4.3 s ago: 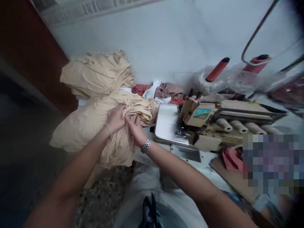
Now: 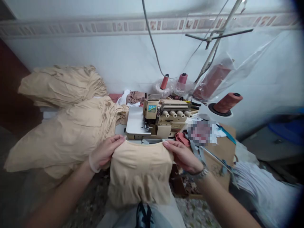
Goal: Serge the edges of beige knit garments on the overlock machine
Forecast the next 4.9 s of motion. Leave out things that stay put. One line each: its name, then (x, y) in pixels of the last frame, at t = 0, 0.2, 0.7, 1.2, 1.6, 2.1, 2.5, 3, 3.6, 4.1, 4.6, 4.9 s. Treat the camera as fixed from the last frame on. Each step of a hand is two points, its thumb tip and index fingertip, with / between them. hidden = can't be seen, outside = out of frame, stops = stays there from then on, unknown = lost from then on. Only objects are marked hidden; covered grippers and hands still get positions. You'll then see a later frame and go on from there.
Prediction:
beige knit garment: (141, 172) (142, 150) (147, 144) (146, 142) (145, 143) (149, 145) (146, 142) (147, 146) (147, 142) (142, 137) (150, 140) (151, 141)
left hand: (126, 138)/(125, 144) (134, 127)/(130, 129) (137, 132)/(141, 129) (141, 128)/(143, 122) (139, 124)/(144, 120) (144, 124)/(146, 119) (132, 137)/(126, 131) (138, 141)/(139, 145) (135, 131)/(131, 134) (135, 123)/(141, 119) (138, 131)/(143, 129) (136, 133)/(143, 129)
right hand: (165, 144)/(163, 148) (162, 132)/(162, 138) (159, 150)/(160, 152) (162, 140)/(160, 140) (155, 140)/(153, 143) (159, 136)/(155, 135) (165, 162)/(163, 170) (177, 151)/(167, 152) (169, 148)/(165, 149) (154, 135)/(151, 134) (156, 131)/(155, 129) (156, 134)/(154, 132)

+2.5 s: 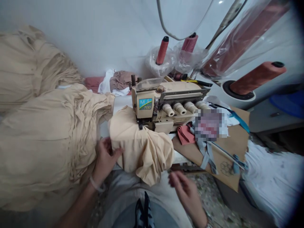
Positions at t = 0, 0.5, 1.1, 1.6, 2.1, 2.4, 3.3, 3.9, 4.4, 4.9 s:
beige knit garment: (140, 146) (142, 155) (141, 150) (133, 146) (145, 149) (146, 149) (147, 144) (142, 149) (142, 147) (140, 151)
left hand: (120, 144)/(112, 134) (128, 155)/(131, 153) (122, 138)/(117, 142) (122, 125)/(130, 117) (126, 140)/(134, 134) (125, 141)/(134, 132) (133, 160)/(136, 153) (142, 165)/(137, 153) (143, 162)/(145, 156) (133, 157)/(134, 159)
right hand: (166, 171)/(164, 178) (183, 159)/(168, 158) (171, 155)/(166, 152) (150, 142)/(146, 136) (153, 133)/(151, 129) (153, 138)/(150, 133) (160, 153)/(155, 140) (163, 144)/(158, 137) (159, 150)/(156, 141) (152, 169)/(148, 158)

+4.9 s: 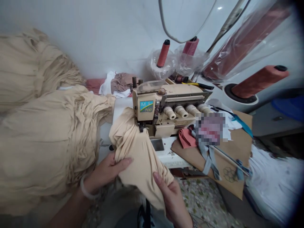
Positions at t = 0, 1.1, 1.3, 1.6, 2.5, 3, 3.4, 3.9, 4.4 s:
beige knit garment: (139, 155) (132, 152) (134, 152) (143, 154) (149, 152) (141, 152) (143, 149) (141, 150) (141, 156)
left hand: (131, 161)/(133, 163) (123, 129)/(129, 124) (123, 136)/(128, 130) (126, 145)/(135, 137) (129, 140)/(140, 137) (136, 167)/(143, 162) (141, 159)/(140, 151) (145, 166)/(146, 155) (139, 168)/(141, 158)
right hand: (152, 175)/(148, 162) (147, 144)/(145, 136) (146, 148)/(143, 138) (150, 137)/(146, 132) (155, 146)/(152, 138) (154, 157)/(149, 152) (155, 149)/(151, 143) (155, 158)/(153, 145) (152, 175)/(148, 164)

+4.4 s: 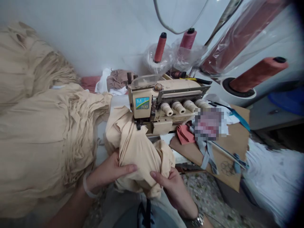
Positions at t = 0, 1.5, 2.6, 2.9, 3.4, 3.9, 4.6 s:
beige knit garment: (140, 154) (142, 151) (141, 148) (138, 150) (140, 145) (142, 159) (140, 145)
left hand: (138, 166)/(140, 156) (126, 145)/(135, 134) (137, 172)/(141, 165) (138, 164)/(137, 152) (141, 162)/(141, 154) (134, 184)/(139, 171) unknown
right hand: (151, 173)/(147, 162) (152, 133)/(148, 131) (153, 146)/(148, 146) (153, 144)/(149, 140) (153, 149)/(149, 141) (163, 184)/(156, 180) (163, 141)/(160, 140)

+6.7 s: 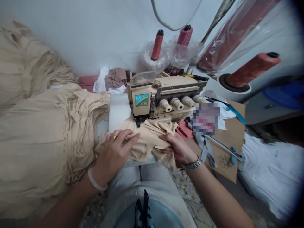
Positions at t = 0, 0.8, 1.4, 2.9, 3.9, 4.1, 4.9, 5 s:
beige knit garment: (147, 141) (144, 135) (123, 136) (158, 192) (147, 195) (146, 196) (147, 187) (147, 187)
overlock machine's metal cloth plate: (120, 110) (120, 110) (120, 110) (120, 110) (120, 110) (120, 110) (121, 119) (119, 119)
left hand: (128, 142)/(140, 134) (126, 137)/(138, 134) (118, 159)/(134, 152) (80, 206)/(82, 208) outside (110, 207)/(115, 195) (132, 137)/(108, 127) (132, 137)/(106, 127)
right hand: (158, 137)/(160, 140) (155, 134)/(156, 133) (187, 169)/(191, 181) (232, 181)/(226, 175) unknown

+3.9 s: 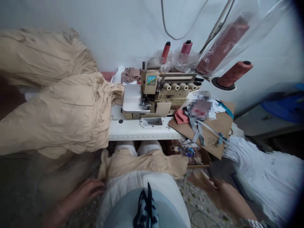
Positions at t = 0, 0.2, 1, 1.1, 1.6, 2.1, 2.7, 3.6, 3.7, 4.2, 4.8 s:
overlock machine's metal cloth plate: (133, 99) (133, 99) (132, 101) (131, 101) (122, 100) (122, 97) (122, 94) stops
left hand: (102, 185)/(108, 183) (120, 152)/(125, 146) (140, 113)/(124, 100) (140, 113)/(123, 100) (123, 113)/(121, 102) (117, 111)/(117, 102) (125, 117)/(128, 112) (133, 104)/(137, 95) stops

